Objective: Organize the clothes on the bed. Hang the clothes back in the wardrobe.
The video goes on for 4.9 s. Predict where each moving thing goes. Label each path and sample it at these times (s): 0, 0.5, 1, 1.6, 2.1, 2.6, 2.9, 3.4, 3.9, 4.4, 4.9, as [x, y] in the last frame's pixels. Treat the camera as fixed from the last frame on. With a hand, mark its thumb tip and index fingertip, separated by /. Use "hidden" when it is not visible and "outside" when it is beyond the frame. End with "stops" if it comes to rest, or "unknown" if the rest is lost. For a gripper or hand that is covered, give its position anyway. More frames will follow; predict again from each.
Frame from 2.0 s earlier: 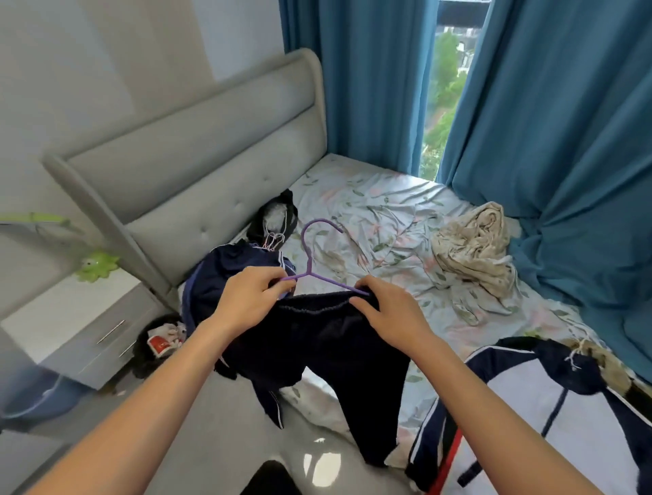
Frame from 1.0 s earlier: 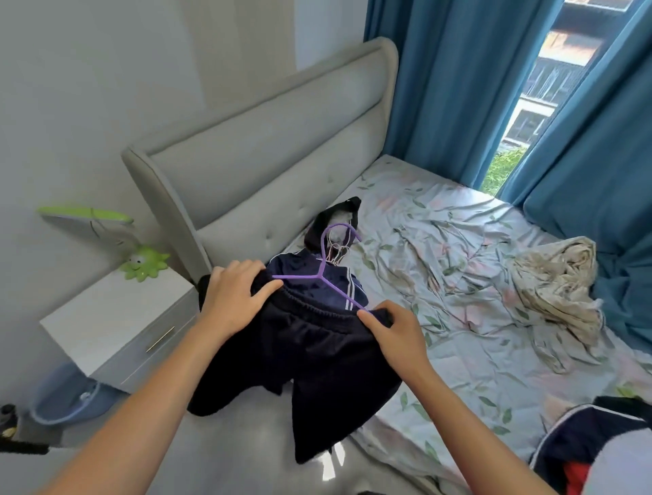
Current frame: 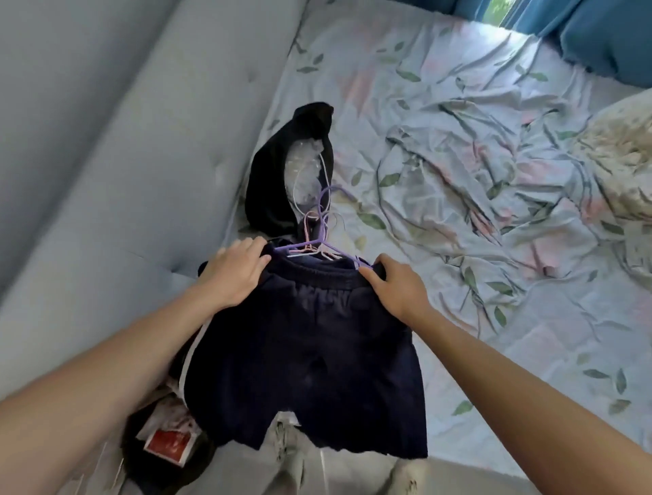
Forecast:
dark navy shorts on purple hanger: [314, 357] [348, 343] stops
left hand: [265, 256]/[257, 255] [327, 281]/[328, 252] [598, 445]/[594, 397] outside outside outside outside outside outside outside outside
right hand: [363, 265]/[380, 277] [415, 293]/[424, 278] outside outside outside outside outside outside outside outside outside

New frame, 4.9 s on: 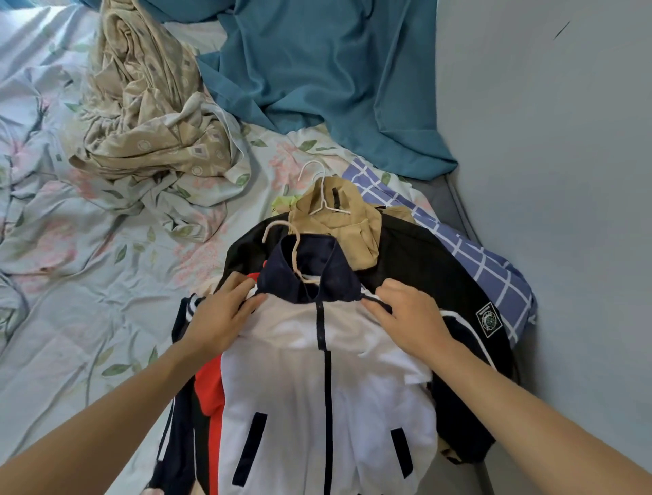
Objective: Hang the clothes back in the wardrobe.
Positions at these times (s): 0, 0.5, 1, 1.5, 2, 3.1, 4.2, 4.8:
white and navy zip jacket: [326, 383] [320, 403] [316, 399] outside hidden hidden hidden hidden
red polo shirt: [211, 393] [214, 399] [213, 393] outside hidden hidden hidden hidden
left hand: [263, 294]/[251, 304] [257, 315]/[240, 336] [257, 302]/[233, 318] outside unknown
right hand: [365, 299]/[384, 315] [355, 326]/[364, 328] [354, 315]/[374, 334] outside unknown

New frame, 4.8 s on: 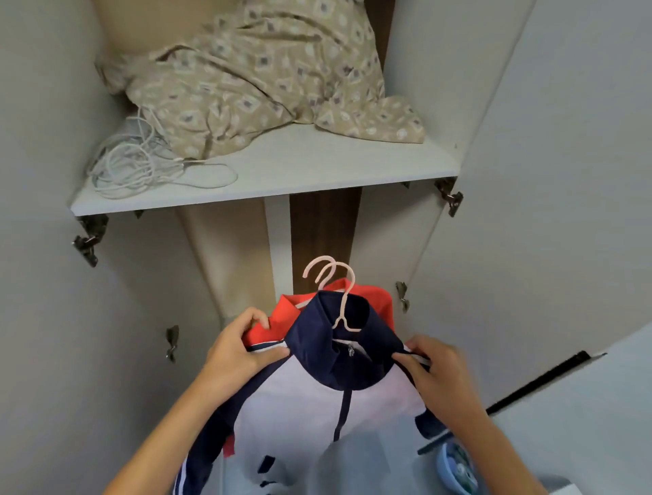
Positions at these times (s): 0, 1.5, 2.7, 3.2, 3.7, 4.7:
white and navy zip jacket: [336, 403] [350, 293] [365, 275] [384, 280] [395, 294] [395, 294]
red polo shirt: [285, 316] [281, 298] [310, 292] [318, 302] [324, 291] [351, 276]
left hand: [288, 352]/[269, 331] [275, 245]/[266, 247] [293, 242]/[288, 246] [307, 253]/[302, 258] [315, 256]/[306, 264] [342, 226]/[325, 210]
right hand: [397, 354]/[410, 363] [381, 254]/[392, 263] [378, 231]/[377, 226] [393, 239]/[397, 228] [360, 249]/[364, 228] [370, 234]/[383, 245]

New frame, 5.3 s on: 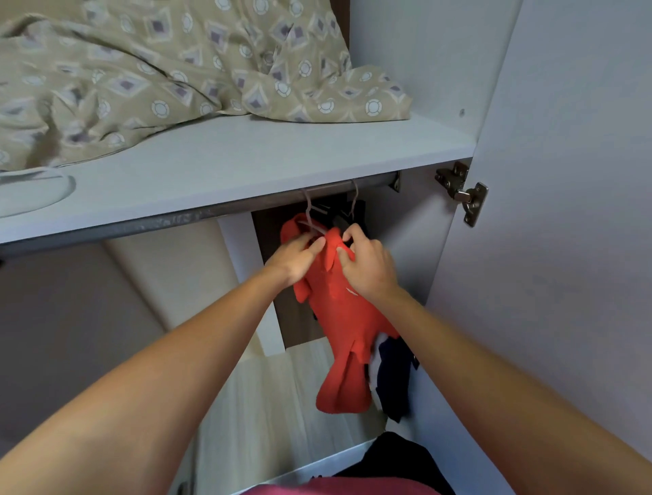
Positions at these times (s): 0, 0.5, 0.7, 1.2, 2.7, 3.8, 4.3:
red polo shirt: [341, 311] [348, 295] [343, 295] [320, 282] hidden hidden hidden
left hand: [323, 239]/[318, 234] [327, 259]/[320, 252] [296, 284]/[289, 271] [75, 475]/[63, 452] unknown
right hand: [343, 247]/[348, 242] [376, 245]/[384, 246] [366, 256]/[374, 242] [166, 392]/[170, 364] unknown

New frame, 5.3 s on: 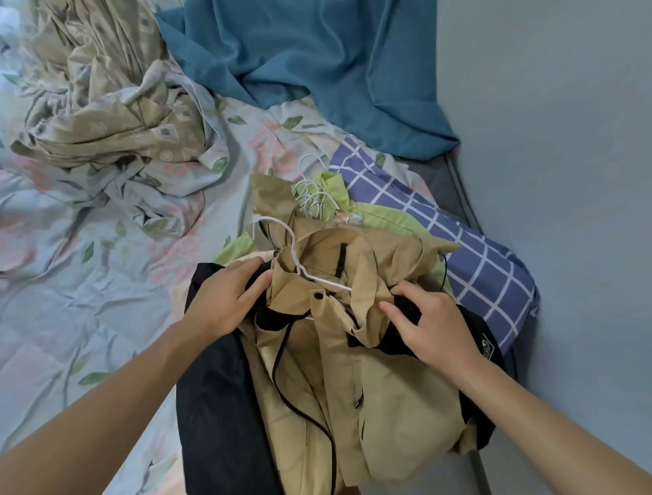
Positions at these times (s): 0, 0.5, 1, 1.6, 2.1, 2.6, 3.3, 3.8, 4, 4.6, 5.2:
tan and black jacket: [331, 367] [332, 370] [336, 395] [333, 378] [329, 382] [293, 463] hidden hidden hidden hidden hidden
left hand: [270, 270]/[263, 283] [283, 309]/[286, 252] [272, 336]/[280, 335] [282, 303]/[275, 292] [284, 303]/[267, 299] outside unknown
right hand: [380, 303]/[386, 299] [383, 303]/[394, 307] [381, 326]/[364, 313] [374, 303]/[373, 290] [366, 309]/[363, 296] outside/[396, 474] unknown

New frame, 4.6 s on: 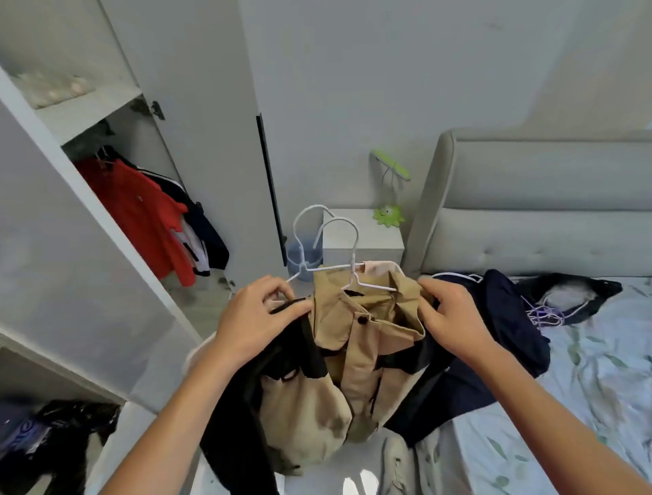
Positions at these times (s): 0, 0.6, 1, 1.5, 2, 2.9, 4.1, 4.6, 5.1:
tan and black jacket: [336, 373] [343, 241] [269, 211] [210, 194] [177, 178] [166, 199] [170, 188] [176, 175] [153, 165]
pale pink shirt: [204, 352] [269, 225] [221, 218] [175, 207] [170, 208] [147, 226] [146, 198] [159, 182] [137, 177]
left hand: [311, 300]/[289, 303] [235, 233]/[245, 235] [191, 217]/[201, 223] [138, 217]/[149, 221] [111, 220]/[120, 226] [69, 207]/[75, 215] [140, 204]/[104, 188] [150, 183]/[117, 177] [133, 246]/[94, 256]
right hand: [417, 299]/[432, 308] [368, 201]/[380, 204] [297, 187]/[303, 189] [209, 179]/[214, 181] [155, 181]/[164, 181] [116, 181]/[120, 186] [145, 179]/[131, 175] [147, 173]/[137, 168] [128, 230]/[106, 230]

